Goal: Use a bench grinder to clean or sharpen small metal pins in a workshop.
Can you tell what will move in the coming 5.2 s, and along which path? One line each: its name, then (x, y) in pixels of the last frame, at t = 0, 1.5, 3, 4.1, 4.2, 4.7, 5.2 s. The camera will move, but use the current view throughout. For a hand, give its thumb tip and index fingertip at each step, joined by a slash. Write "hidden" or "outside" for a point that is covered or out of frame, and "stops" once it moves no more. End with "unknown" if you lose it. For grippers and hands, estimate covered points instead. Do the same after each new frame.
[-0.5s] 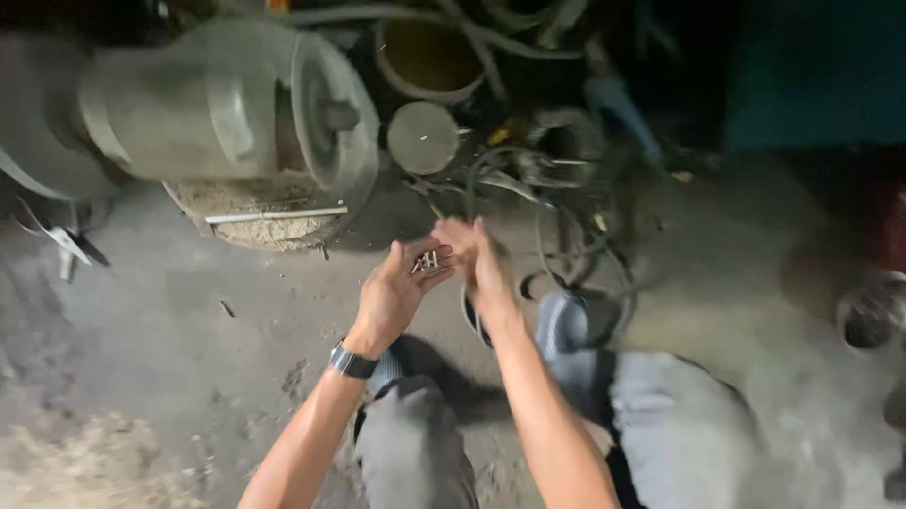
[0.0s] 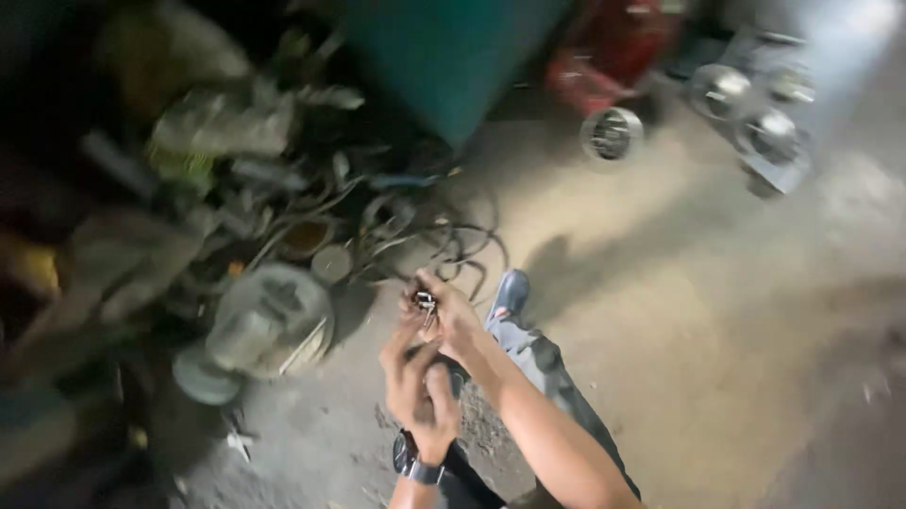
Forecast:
bunch of small metal pins: (425, 303) hidden hidden outside outside outside outside
left hand: (439, 362)/(448, 340) outside outside outside outside outside outside
right hand: (429, 267)/(412, 286) outside outside outside outside outside outside

